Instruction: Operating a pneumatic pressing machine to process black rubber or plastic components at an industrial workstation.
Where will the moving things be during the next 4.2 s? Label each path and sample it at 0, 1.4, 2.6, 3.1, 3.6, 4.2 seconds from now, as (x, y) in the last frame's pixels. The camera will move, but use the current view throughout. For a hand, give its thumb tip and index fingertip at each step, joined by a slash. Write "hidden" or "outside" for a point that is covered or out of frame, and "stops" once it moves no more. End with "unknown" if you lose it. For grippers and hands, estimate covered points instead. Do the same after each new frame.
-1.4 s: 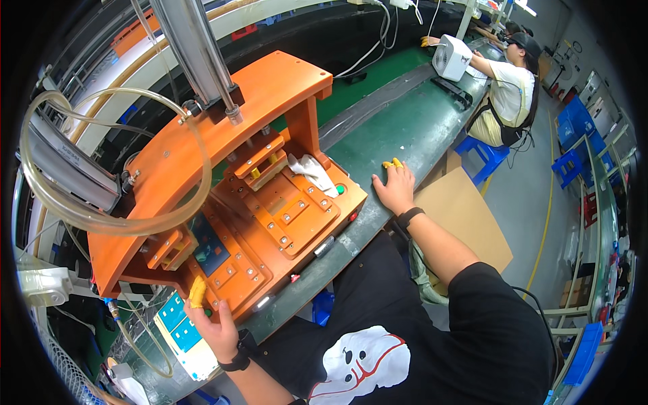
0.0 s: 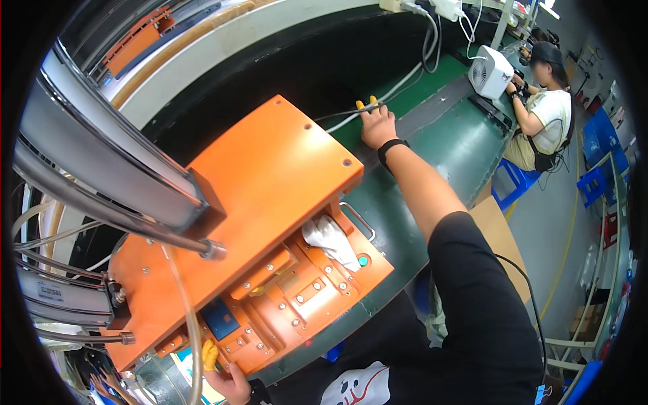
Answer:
black plastic frame: hidden (233, 369) (214, 340) (226, 348) stops
blue adhesive film: (198, 367) (198, 367) (199, 364) (196, 362) (165, 395) outside
left hand: (235, 362)/(213, 348) (229, 368)/(213, 364) (204, 360)/(197, 359) (197, 360)/(191, 358) (166, 396)/(163, 394) outside
right hand: (365, 123)/(361, 107) outside (247, 381)/(220, 370) (239, 402)/(225, 386) outside/(235, 397) (259, 376)/(244, 365)

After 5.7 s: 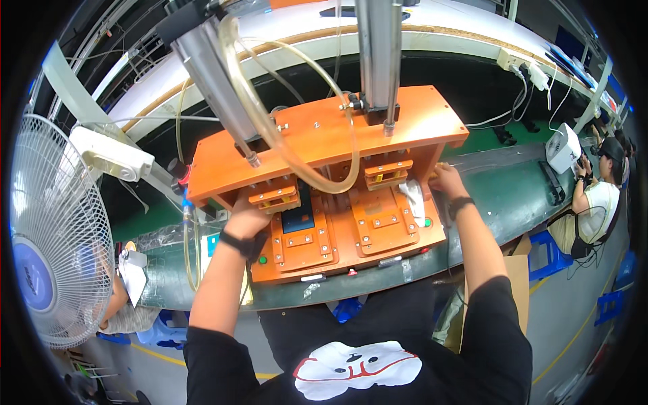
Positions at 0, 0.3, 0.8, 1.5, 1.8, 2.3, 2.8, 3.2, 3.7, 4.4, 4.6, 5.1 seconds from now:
black plastic frame: hidden hidden hidden (484, 136) (484, 136) (462, 135) (495, 231) (313, 289) (278, 229) (295, 231) stops
blue adhesive film: (214, 244) (214, 244) (214, 244) (214, 244) hidden hidden hidden (223, 243) (226, 258) (233, 283) (236, 294) (265, 299)
yellow backing sheet: (215, 265) (215, 265) (215, 265) (215, 265) hidden hidden hidden (219, 266) (212, 300) (235, 315) (243, 315) (279, 334)
left hand: (267, 205)/(267, 192) (245, 298)/(237, 289) (241, 296)/(239, 290) (240, 255)/(240, 244) (248, 252)/(237, 239) (242, 247)/(241, 238) (235, 288)/(227, 282) (221, 283)/(223, 284) (217, 318)/(215, 312) (244, 337)/(236, 330) (271, 343)/(267, 331) (276, 320)/(271, 311)
right hand: (427, 163)/(424, 164) (480, 225)/(476, 223) (419, 256)/(414, 250) (468, 201)/(469, 196) (478, 161)/(482, 147) (465, 145)/(466, 146) (518, 223)/(506, 221) (363, 342)/(356, 332) (300, 265)/(286, 250) (257, 297)/(252, 274) (261, 307)/(260, 306) (287, 323)/(281, 317)

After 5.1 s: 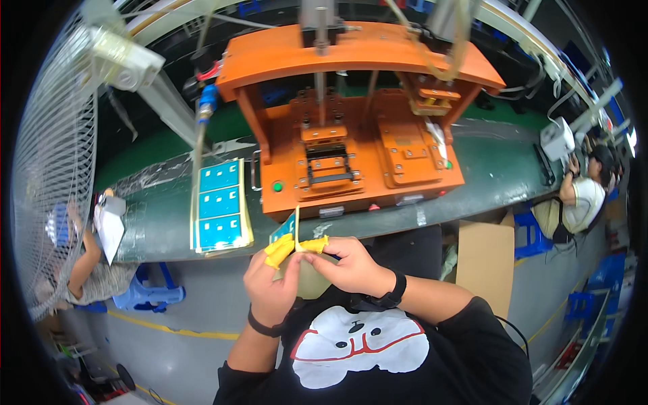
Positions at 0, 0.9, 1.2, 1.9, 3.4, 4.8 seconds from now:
black plastic frame: (327, 160) (327, 160) (327, 160) (346, 146) hidden hidden
blue adhesive film: (285, 229) (352, 277) (320, 252) (317, 229) (316, 147) hidden
yellow backing sheet: (307, 268) (435, 294) hidden hidden hidden hidden
left hand: (295, 256)/(290, 243) (320, 268)/(313, 253) (296, 251)/(295, 241) (287, 204)/(295, 191) (275, 161)/(277, 149) (210, 229)/(206, 224)
right hand: (309, 258)/(301, 252) (436, 317)/(432, 313) (450, 253)/(450, 249) (380, 177)/(380, 159) (462, 116)/(462, 110) (309, 198)/(317, 156)

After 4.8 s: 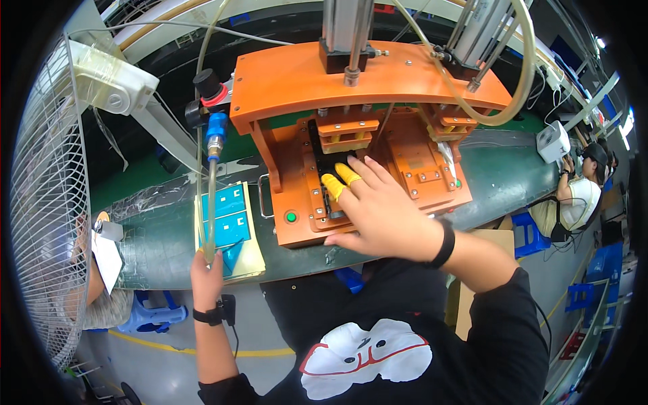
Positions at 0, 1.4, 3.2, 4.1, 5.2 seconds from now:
black plastic frame: (332, 172) (341, 189) hidden hidden hidden
blue adhesive film: (232, 255) (189, 274) (334, 163) stops
left hand: (217, 255)/(213, 250) (189, 295)/(183, 280) (269, 157)/(266, 153) (303, 208)/(290, 186) (249, 245)/(237, 234)
right hand: (331, 231)/(338, 187) (312, 292)/(300, 273) (464, 118)/(464, 119) (415, 122)/(410, 116) (550, 218)/(538, 200)

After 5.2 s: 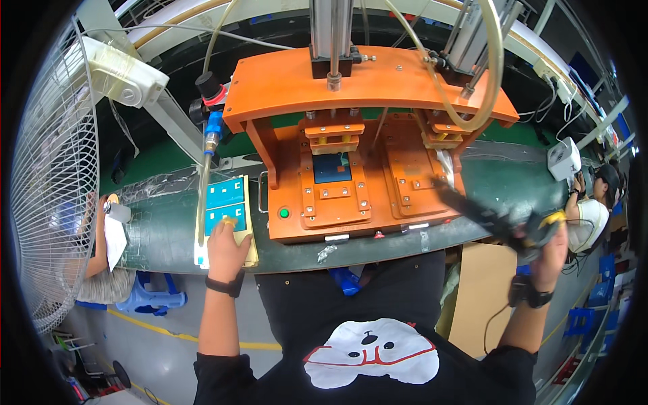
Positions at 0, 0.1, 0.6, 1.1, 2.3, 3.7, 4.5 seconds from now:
black plastic frame: (491, 221) (426, 227) (332, 174) (335, 179) (335, 179) hidden hidden
blue adhesive film: (225, 220) (225, 220) (229, 216) (226, 219) (217, 267) (324, 171) (324, 171)
left hand: (248, 237)/(237, 224) (250, 236)/(238, 227) (244, 225)/(235, 222) (218, 217)/(212, 213) (199, 274)/(201, 261) (311, 135)/(309, 132) (306, 166)/(306, 156)
right hand: (547, 238)/(536, 218) (483, 269)/(479, 247) (351, 216)/(342, 197) (308, 253)/(298, 219) (333, 258)/(329, 240) (460, 118)/(461, 118) (485, 145)/(485, 138)

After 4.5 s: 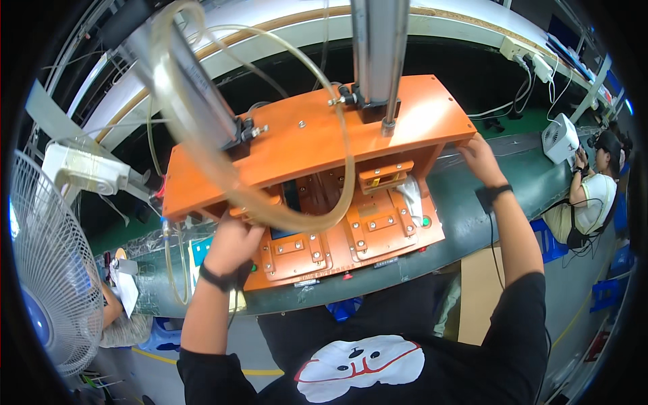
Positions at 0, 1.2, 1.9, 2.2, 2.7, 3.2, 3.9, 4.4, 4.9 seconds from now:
black plastic frame: hidden (281, 228) (289, 237) (289, 237) (289, 237) (289, 237) (289, 237) (286, 231) (500, 212)
blue adhesive film: (201, 249) (208, 251) (231, 284) (240, 310) (282, 310) (325, 320) (312, 307) (296, 318) (286, 229)
yellow backing sheet: (206, 268) (209, 274) (235, 303) (260, 326) (309, 328) (442, 326) hidden hidden hidden
left hand: (261, 224)/(261, 213) (211, 303)/(210, 298) (240, 339)/(233, 335) (287, 348)/(279, 337) (272, 318)/(273, 309) (294, 325)/(301, 308) (291, 305)/(291, 296) (273, 312)/(277, 301) (266, 208)/(267, 197)
right hand: (462, 150)/(460, 141) (299, 271)/(293, 236) (266, 313)/(274, 299) (267, 311)/(264, 308) (323, 322)/(324, 321) (435, 342)/(431, 342) (392, 285)/(397, 271) (302, 273)/(290, 263) (533, 247)/(528, 240)

